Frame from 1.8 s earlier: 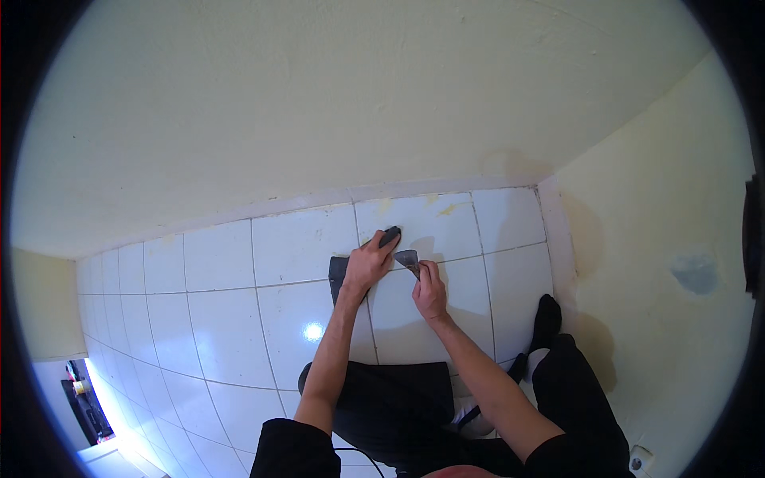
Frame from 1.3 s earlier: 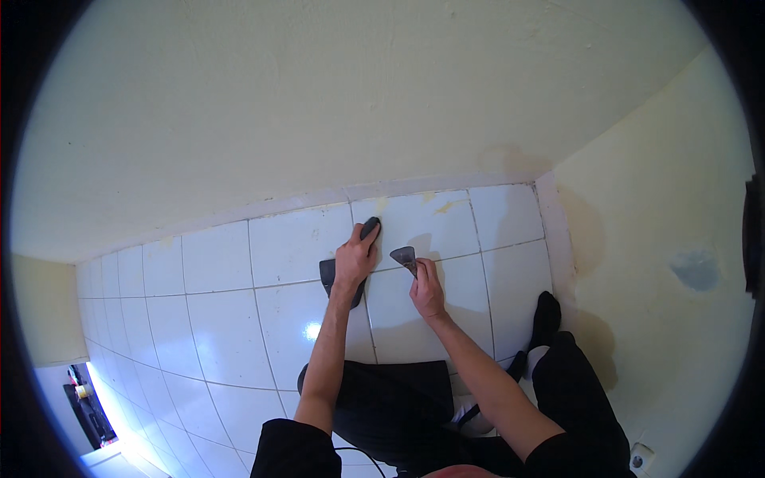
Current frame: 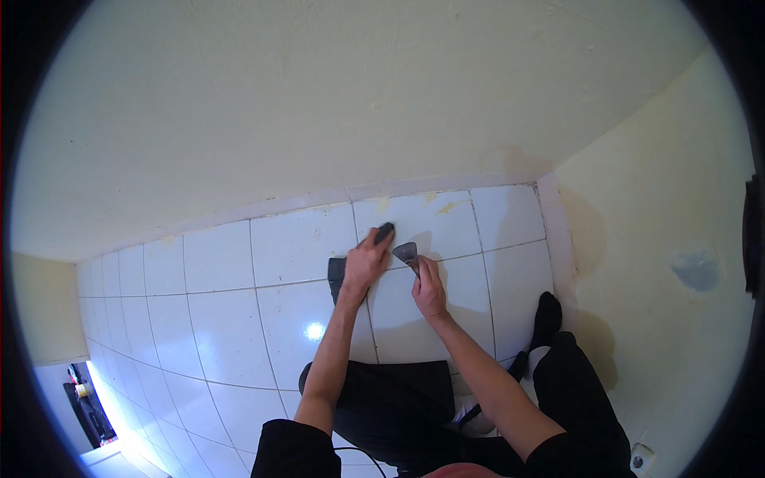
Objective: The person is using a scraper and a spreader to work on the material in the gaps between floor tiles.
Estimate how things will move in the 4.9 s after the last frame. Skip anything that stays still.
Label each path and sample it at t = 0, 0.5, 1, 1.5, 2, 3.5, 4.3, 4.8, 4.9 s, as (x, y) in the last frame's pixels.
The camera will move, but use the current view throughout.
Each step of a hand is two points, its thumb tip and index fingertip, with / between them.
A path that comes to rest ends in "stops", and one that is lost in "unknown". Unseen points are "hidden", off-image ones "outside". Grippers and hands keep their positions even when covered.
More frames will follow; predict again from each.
dark gray cloth: (357, 263) (354, 263) (347, 263) (391, 260) (420, 230) (347, 269) (372, 272) (355, 269) (351, 269)
metal scraper: (411, 259) (414, 260) (418, 258) (450, 255) (439, 266) (420, 266) stops
left hand: (385, 252)/(392, 232) (376, 245)/(380, 225) (363, 239)/(365, 219) (425, 256)/(436, 240) (443, 211)/(448, 195) (367, 235)/(360, 223) (401, 261)/(411, 243) (366, 240)/(367, 220) (362, 240)/(363, 220)
right hand: (420, 276)/(418, 255) (422, 275)/(420, 254) (425, 275)/(424, 262) (440, 273)/(438, 266) (436, 284)/(435, 277) (428, 285)/(428, 270) stops

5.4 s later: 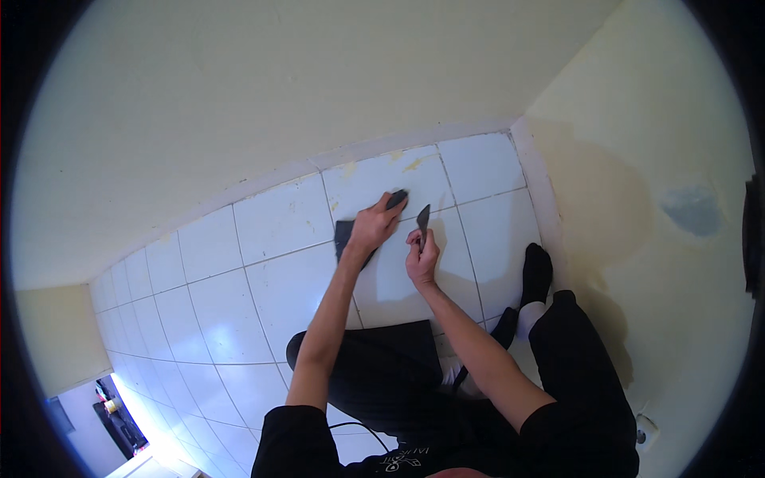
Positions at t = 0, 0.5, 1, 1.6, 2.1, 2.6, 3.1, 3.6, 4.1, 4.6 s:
dark gray cloth: (365, 229) (399, 192) (322, 236) (331, 244) (331, 242) (330, 242) (327, 241) (327, 240) (326, 240) (316, 229)
metal scraper: (423, 226) (420, 223) (410, 221) (411, 222) (406, 221) (404, 221) (417, 200) (431, 206) (421, 218) (412, 218)
left hand: (396, 218)/(407, 199) (423, 171)/(427, 155) (322, 207)/(316, 190) (340, 214)/(340, 193) (340, 212)/(339, 193) (340, 212)/(340, 192) (332, 208)/(330, 190) (333, 208)/(330, 190) (331, 209)/(327, 189) (323, 220)/(322, 198)
right hand: (418, 243)/(414, 239) (417, 241)/(413, 236) (412, 242)/(409, 236) (415, 245)/(411, 227) (415, 244)/(410, 222) (412, 245)/(411, 217) (426, 224)/(418, 192) (418, 235)/(428, 193) (417, 239)/(418, 206) (419, 232)/(418, 207)

